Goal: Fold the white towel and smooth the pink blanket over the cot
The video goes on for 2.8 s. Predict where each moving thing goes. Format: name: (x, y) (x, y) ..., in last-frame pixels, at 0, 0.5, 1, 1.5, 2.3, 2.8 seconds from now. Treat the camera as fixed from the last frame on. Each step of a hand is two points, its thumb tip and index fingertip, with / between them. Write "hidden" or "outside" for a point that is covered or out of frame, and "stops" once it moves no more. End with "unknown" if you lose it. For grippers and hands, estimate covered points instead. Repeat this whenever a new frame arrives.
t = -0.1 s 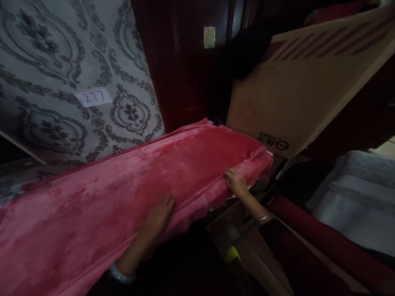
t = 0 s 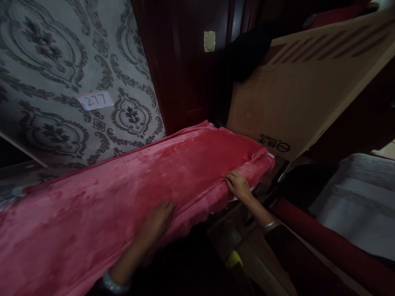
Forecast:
pink fleece blanket: (164, 183) (158, 176) (157, 168) (156, 168) (160, 173) (165, 172)
left hand: (171, 210)/(175, 211) (191, 173)/(194, 162) (194, 180)/(196, 170) (194, 182)/(197, 171) (188, 178)/(195, 173) (153, 164)/(152, 158)
right hand: (226, 178)/(221, 178) (223, 161)/(223, 152) (261, 145)/(269, 144) (260, 153)/(261, 147) (233, 143)/(234, 143) (216, 131)/(214, 129)

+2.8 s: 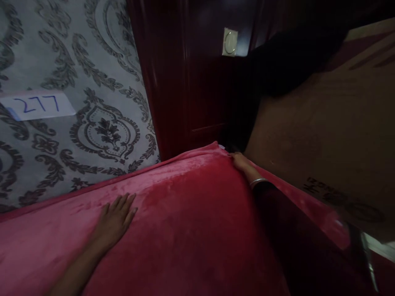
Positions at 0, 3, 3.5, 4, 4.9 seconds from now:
pink fleece blanket: (145, 243) (138, 272) (138, 272) (138, 272) outside
left hand: (132, 211)/(134, 197) outside unknown

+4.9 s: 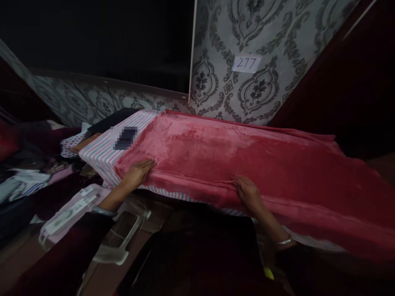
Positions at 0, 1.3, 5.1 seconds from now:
pink fleece blanket: (247, 163) (242, 153) (242, 153)
left hand: (149, 169)/(157, 166) (169, 170)/(167, 160) unknown
right hand: (236, 183)/(230, 183) (224, 178)/(219, 171) (280, 142)/(282, 138)

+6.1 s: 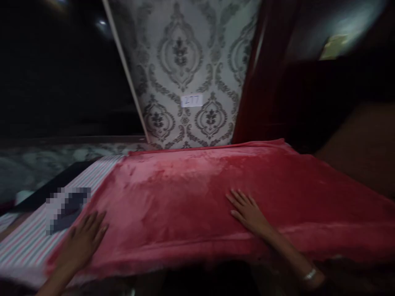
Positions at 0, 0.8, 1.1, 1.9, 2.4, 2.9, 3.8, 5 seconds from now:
pink fleece blanket: (222, 193) (217, 205) (215, 202) (214, 204) (224, 192) (221, 190) (226, 189) (233, 191)
left hand: (98, 244)/(108, 229) (60, 266)/(64, 251) (63, 258)/(60, 258) (64, 233)/(62, 234) (187, 219)/(187, 220) (176, 207)/(170, 209) (201, 229)/(211, 211) (215, 233)/(215, 214)
right hand: (230, 210)/(225, 196) (239, 217)/(234, 202) (227, 238)/(219, 220) (204, 235)/(197, 222) (215, 211)/(211, 199) (184, 174)/(183, 172) (195, 169)/(192, 162) (218, 194)/(218, 179)

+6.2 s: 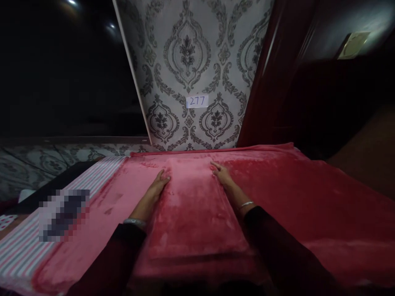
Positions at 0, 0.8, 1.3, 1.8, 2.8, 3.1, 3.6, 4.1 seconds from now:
left hand: (171, 177)/(164, 170) (175, 180)/(166, 171) (175, 206)/(161, 191) (173, 232)/(156, 203) (171, 178)/(162, 169) (178, 171)/(174, 162) stops
right hand: (212, 172)/(210, 162) (219, 192)/(223, 176) (233, 213)/(235, 190) (234, 223)/(232, 198) unknown

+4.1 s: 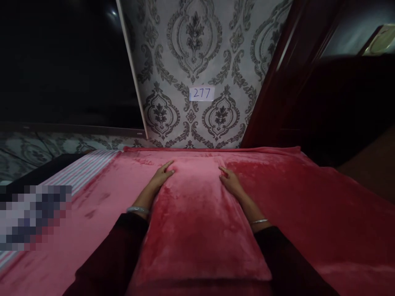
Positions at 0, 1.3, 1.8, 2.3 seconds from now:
pink fleece blanket: (238, 214) (239, 208) (243, 217) (248, 224)
left hand: (175, 170)/(173, 161) (196, 192)/(195, 177) (194, 242)/(197, 214) (226, 273)/(229, 253)
right hand: (221, 177)/(216, 167) (231, 202)/(226, 184) (242, 232)/(237, 205) (254, 232)/(241, 212)

